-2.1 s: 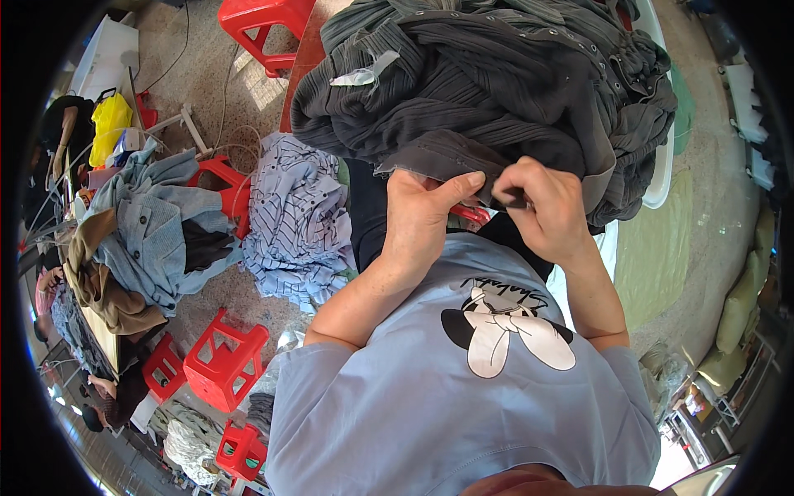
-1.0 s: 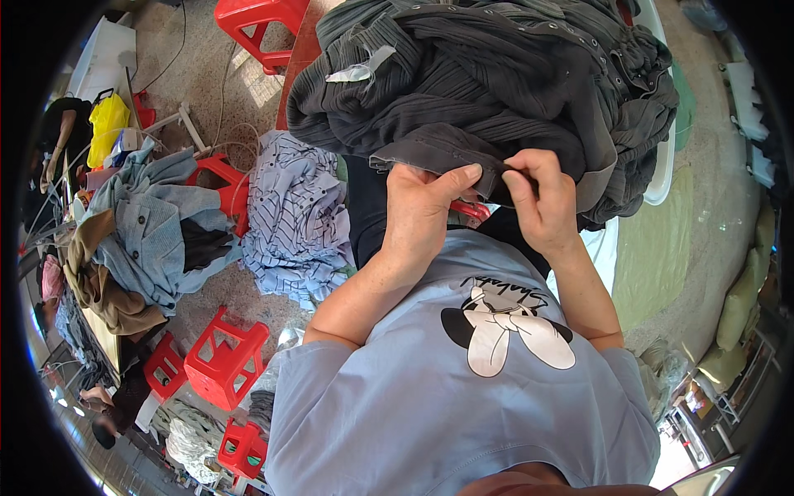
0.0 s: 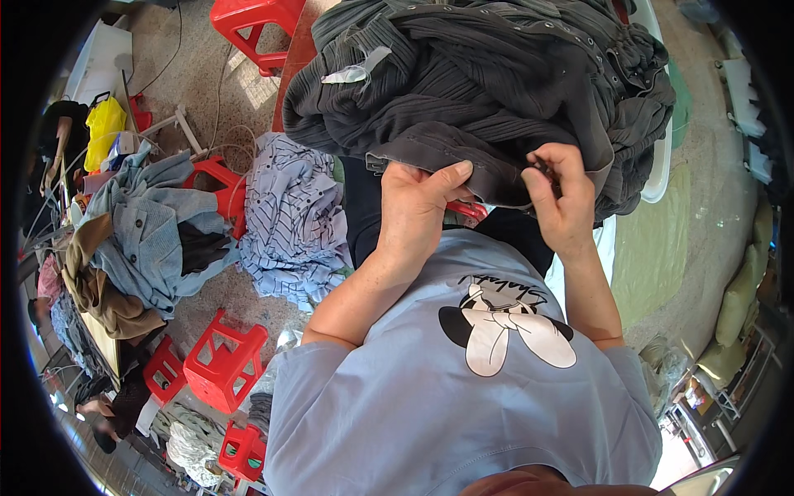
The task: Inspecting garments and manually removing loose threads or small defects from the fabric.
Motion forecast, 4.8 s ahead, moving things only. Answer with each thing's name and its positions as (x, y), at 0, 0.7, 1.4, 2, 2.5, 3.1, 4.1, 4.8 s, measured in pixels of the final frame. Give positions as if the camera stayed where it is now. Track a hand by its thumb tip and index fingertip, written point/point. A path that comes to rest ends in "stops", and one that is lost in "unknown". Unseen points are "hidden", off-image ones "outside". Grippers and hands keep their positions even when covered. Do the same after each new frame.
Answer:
dark grey ribbed garment with hooks and eyelets: (471, 93) (478, 87) (510, 79) (505, 65) (509, 60) (534, 65) (529, 65) (507, 64)
black thread snips: (546, 174) (548, 182) (627, 116) (649, 137) (561, 106) (551, 117) (553, 130) (562, 120)
left hand: (463, 165)/(465, 147) (460, 156)/(479, 165) outside (448, 75)/(453, 82) (502, 89)/(493, 72) (501, 81)/(499, 70) (507, 96)/(499, 78) (491, 99)/(498, 92)
right hand: (520, 174)/(535, 156) (526, 184)/(532, 174) (630, 126)/(631, 99) (648, 123)/(639, 105) (555, 108)/(545, 88) (542, 129)/(561, 109) (541, 140)/(556, 123) (542, 113)/(549, 112)

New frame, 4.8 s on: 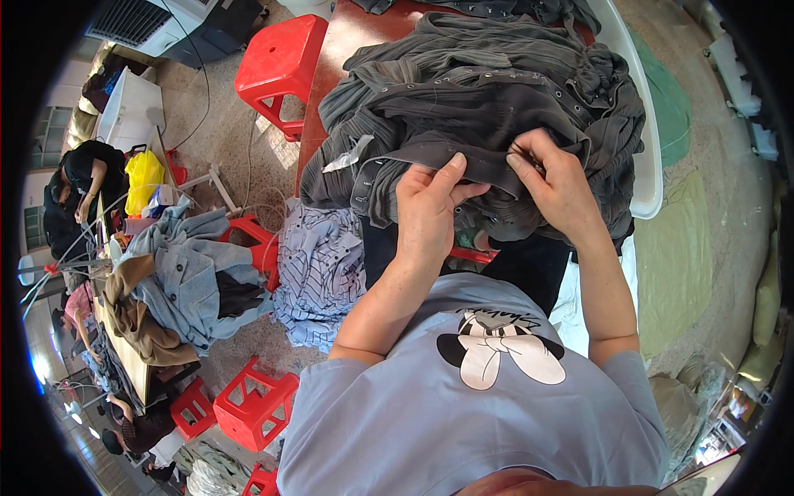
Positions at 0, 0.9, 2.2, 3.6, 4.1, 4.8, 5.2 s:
black thread snips: (530, 160) (492, 154) (530, 169) (530, 174) (527, 180) (525, 175) (541, 163)
left hand: (460, 156)/(467, 148) (471, 169)/(476, 159) (486, 176)/(451, 137) (483, 177)/(455, 130) stops
right hand: (510, 159)/(519, 155) (473, 165)/(485, 148) (511, 172)/(515, 158) (508, 179)/(516, 166) (513, 183)/(518, 170) (506, 178)/(510, 164) (526, 163)/(525, 159)

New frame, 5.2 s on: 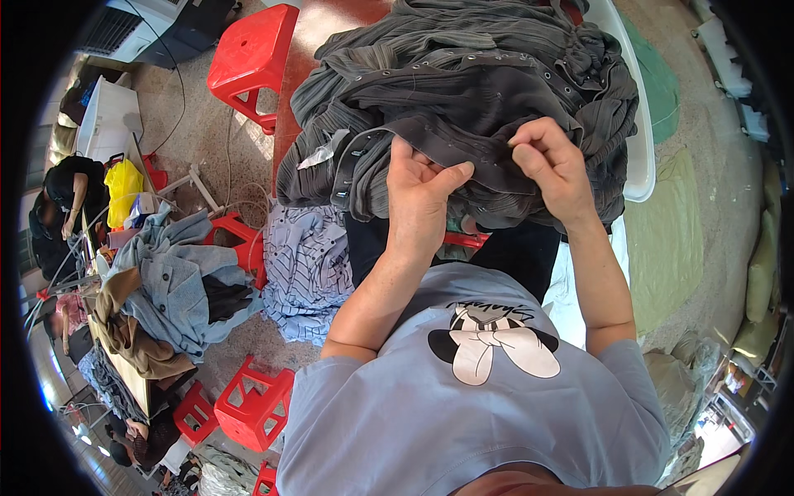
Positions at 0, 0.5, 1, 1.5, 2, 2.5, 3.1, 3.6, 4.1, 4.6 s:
dark grey ribbed garment with hooks and eyelets: (463, 105) (461, 118) (470, 112) (478, 112) (477, 114) (477, 118) (476, 115) (475, 115) (478, 114) (458, 116)
black thread snips: (531, 149) (530, 141) (560, 160) (562, 173) (560, 164) (537, 181) (535, 179) (543, 187) (559, 205) (585, 206)
left hand: (470, 168)/(440, 120) (487, 187)/(481, 167) (453, 159)/(484, 152) (510, 184)/(510, 164) (502, 170)/(508, 171) (505, 175)/(498, 180) (506, 183)/(501, 179) (503, 179)/(500, 178) (513, 195)/(499, 154) (531, 204)/(525, 163)
right hand: (515, 149)/(514, 145) (533, 138)/(523, 128) (535, 162)/(536, 163) (536, 174)/(542, 184) (548, 171)/(558, 146) (525, 189)/(539, 171) (526, 187)/(537, 170) (533, 185)/(538, 171) (541, 206)/(546, 186) (569, 194)/(570, 186)

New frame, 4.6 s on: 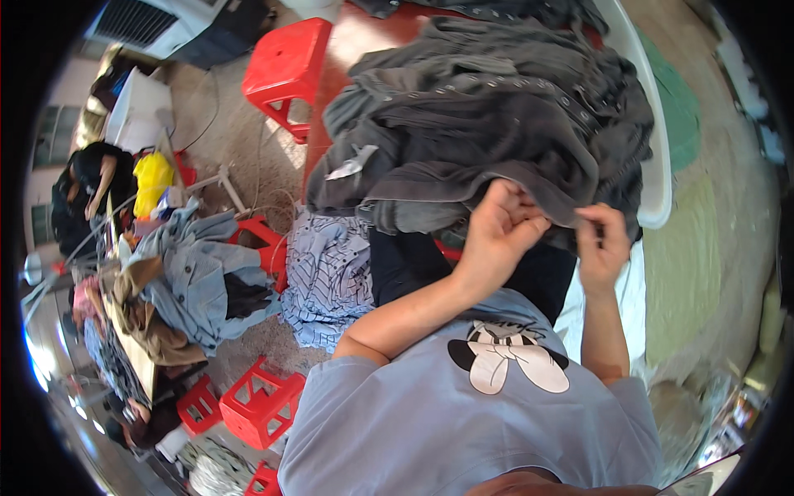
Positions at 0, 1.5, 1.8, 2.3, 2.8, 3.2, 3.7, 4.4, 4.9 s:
dark grey ribbed garment with hooks and eyelets: (478, 139) (479, 153) (479, 161) (466, 166) (480, 164) (489, 157) (492, 140) (416, 112) (436, 19)
black thread snips: (597, 229) (685, 169) (669, 175) (681, 167) (668, 153) (669, 151) (660, 141) hidden hidden
left hand: (544, 225)/(539, 186) (381, 246)/(381, 230) (376, 264)/(374, 247) (316, 240)/(317, 224) (413, 311)/(427, 301) (410, 248)/(412, 232) (421, 233)/(419, 215) (183, 150)/(184, 112) unknown
right hand: (582, 217)/(583, 209) (675, 158)/(673, 150) (661, 166)/(658, 160) (673, 155)/(669, 147) (661, 139)/(659, 135) (660, 142)/(656, 134) (651, 132)/(648, 120) unknown

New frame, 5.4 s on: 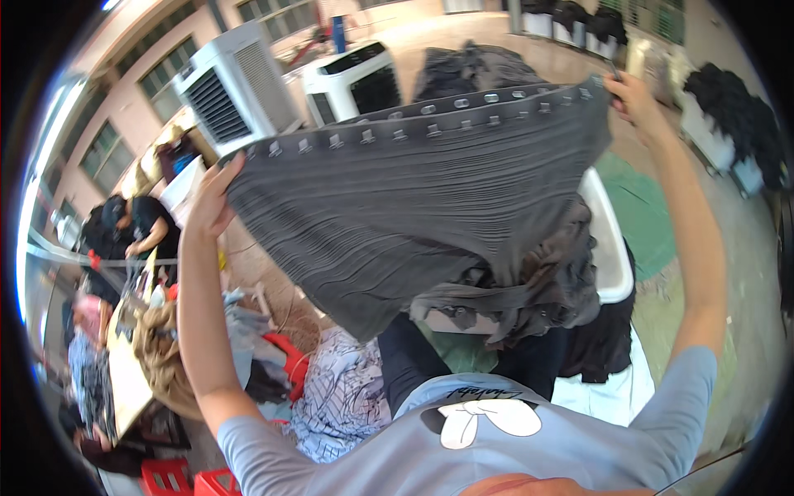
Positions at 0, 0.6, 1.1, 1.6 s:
dark grey ribbed garment with hooks and eyelets: (440, 198) (499, 201) (498, 202) (502, 215)
black thread snips: (615, 82) (491, 108) (531, 97) (546, 81)
left hand: (237, 156)/(251, 157) (466, 199)/(469, 142) (495, 192)/(501, 173) (536, 164)/(533, 147)
right hand: (602, 79)/(602, 82) (478, 121)/(481, 124) (516, 110)/(516, 116) (530, 83)/(508, 81)

